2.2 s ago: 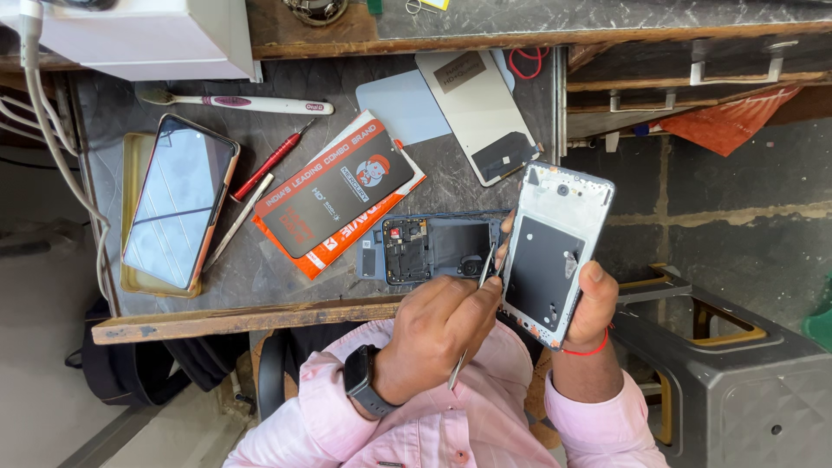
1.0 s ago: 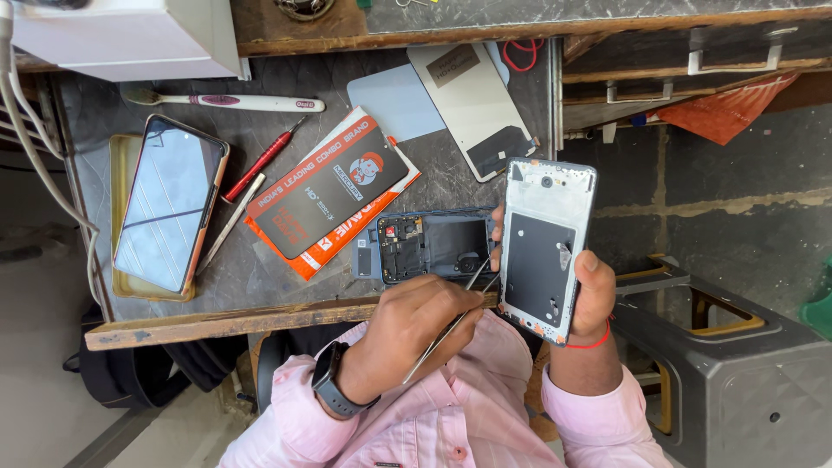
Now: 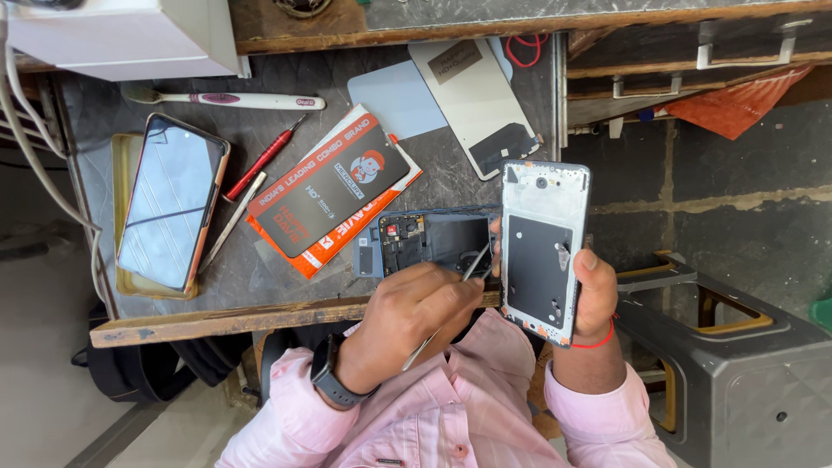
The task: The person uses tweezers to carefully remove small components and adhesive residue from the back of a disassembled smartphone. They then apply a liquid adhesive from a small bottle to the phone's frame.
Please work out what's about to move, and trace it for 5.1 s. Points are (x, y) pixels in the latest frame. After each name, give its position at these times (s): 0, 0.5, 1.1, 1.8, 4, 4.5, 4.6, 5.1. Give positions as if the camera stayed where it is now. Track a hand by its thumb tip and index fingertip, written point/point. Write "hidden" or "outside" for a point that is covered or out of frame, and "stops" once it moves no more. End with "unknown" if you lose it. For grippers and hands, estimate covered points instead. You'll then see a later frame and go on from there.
white and black phone frame: (543, 251) (578, 245) (558, 224) (536, 233) (548, 249) (383, 295) (381, 297) (509, 221)
metal tweezers: (447, 307) (419, 288) (358, 247) outside stops
squeeze bottle with red cap: hidden hidden hidden hidden hidden outside outside (351, 333)
left hand: (474, 304)/(480, 283) (443, 261)/(450, 210) (459, 260)/(435, 200) (295, 175)/(270, 166) unknown
right hand: (586, 256)/(519, 213) (624, 248)/(558, 187) (605, 236)/(543, 169) (588, 227)/(523, 167) (604, 249)/(538, 178) (413, 262)/(315, 253) (407, 263)/(318, 258) (551, 235)/(472, 200)

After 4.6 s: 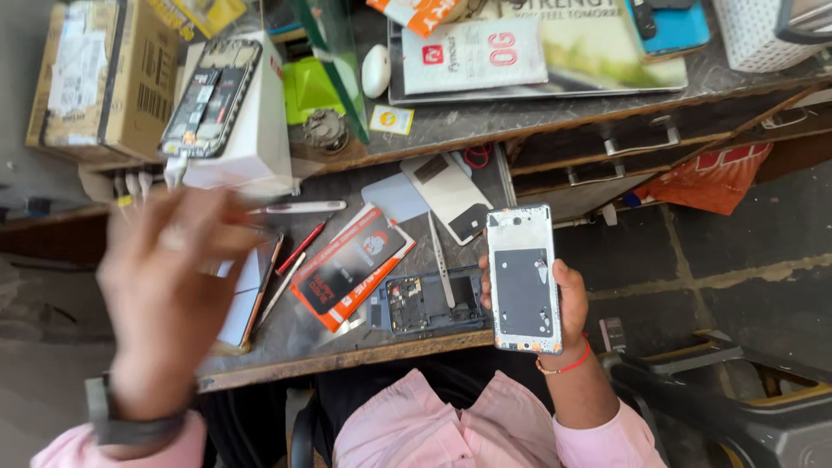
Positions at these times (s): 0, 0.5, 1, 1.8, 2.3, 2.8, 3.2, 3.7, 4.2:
white and black phone frame: (524, 279) (632, 298) hidden hidden hidden (635, 273) (665, 283) (676, 311) (668, 313)
squeeze bottle with red cap: (208, 227) (510, 269) (520, 289) hidden hidden (524, 232) (554, 218) (594, 211) (588, 222)
left hand: (256, 243)/(253, 210) (521, 285)/(531, 240) (527, 304)/(539, 258) (532, 289)/(546, 259) (526, 284)/(537, 243) (522, 259)/(529, 204) (534, 234)/(558, 202) (559, 215)/(606, 196) (558, 221)/(599, 208)
right hand: (562, 260)/(500, 236) (665, 318)/(609, 276) (464, 298)/(427, 292) (326, 297)/(309, 318) (404, 241)/(378, 246) (640, 249)/(591, 221) (703, 270)/(635, 257) (713, 306)/(652, 279) (711, 313)/(652, 279)

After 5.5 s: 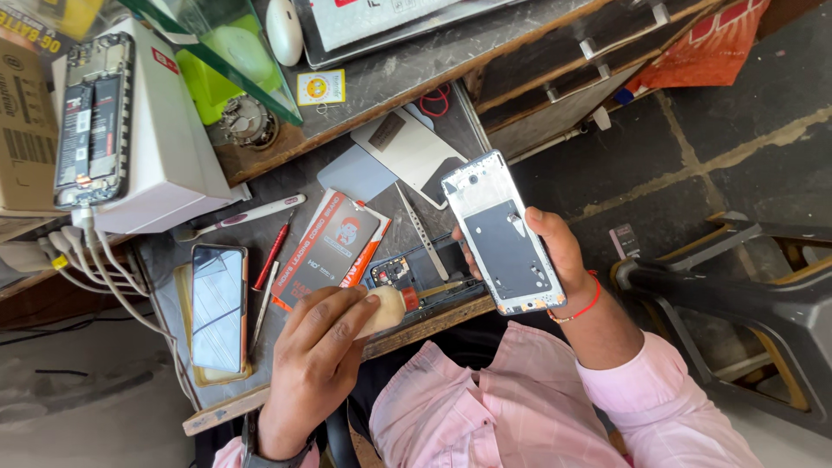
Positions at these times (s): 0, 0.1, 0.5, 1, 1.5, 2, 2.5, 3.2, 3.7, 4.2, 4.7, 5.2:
white and black phone frame: (502, 234) (503, 234) (504, 232) (503, 230) (504, 233) (506, 248) stops
squeeze bottle with red cap: (380, 309) (382, 313) (388, 329) (395, 339) (402, 339) (467, 307) (469, 304) (454, 281) (440, 271) (423, 253) (408, 238) (395, 225)
left hand: (358, 332)/(371, 294) (361, 335)/(375, 300) (371, 348)/(384, 314) (377, 355)/(387, 324) (380, 356)/(394, 325) (446, 325)/(469, 291) (444, 322)/(471, 287) (423, 301)/(454, 266) (416, 289)/(439, 255) (403, 275)/(417, 236) (390, 263)/(404, 220) (384, 249)/(386, 208)
right hand: (533, 209)/(466, 209) (534, 209)/(467, 209) (538, 209)/(469, 208) (540, 208)/(469, 207) (539, 209)/(469, 208) (533, 207)/(465, 226) (539, 208)/(470, 225) (545, 196)/(467, 209) (547, 197)/(467, 214) (554, 190)/(462, 219) stops

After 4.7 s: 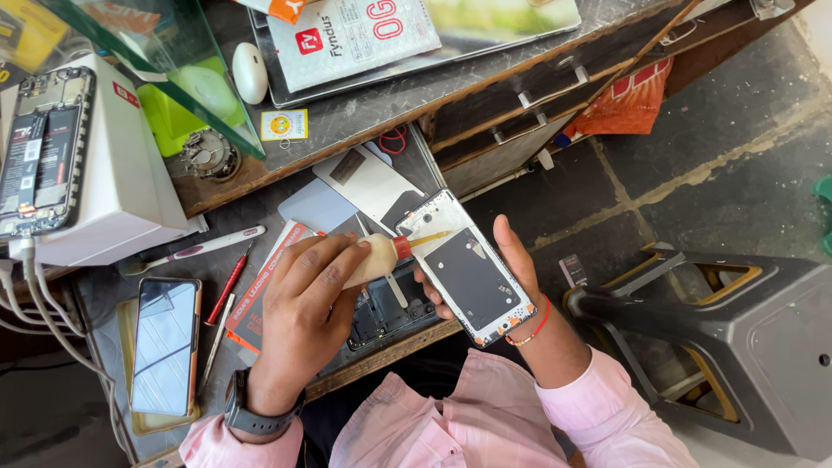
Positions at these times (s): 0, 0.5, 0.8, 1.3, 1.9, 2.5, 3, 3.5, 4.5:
white and black phone frame: (465, 268) (465, 269) (465, 268) (467, 266) (469, 263) (469, 262) (471, 261) (472, 255) (472, 252)
squeeze bottle with red cap: (368, 259) (358, 246) (346, 240) (340, 245) (325, 262) (312, 277) (278, 272) (315, 135) (311, 97)
left hand: (351, 285)/(362, 242) (345, 272)/(346, 230) (342, 260)/(336, 226) (333, 269)/(325, 232) (316, 283)/(309, 250) (295, 303)/(293, 267) (278, 298)/(233, 251) (323, 159)/(287, 110) (351, 253)/(351, 249)
right hand: (506, 213)/(420, 239) (505, 210)/(416, 239) (504, 207)/(411, 238) (504, 201)/(409, 231) (508, 199)/(410, 233) (509, 197)/(408, 229) (516, 207)/(422, 218) (516, 208)/(427, 215) (521, 213)/(427, 211)

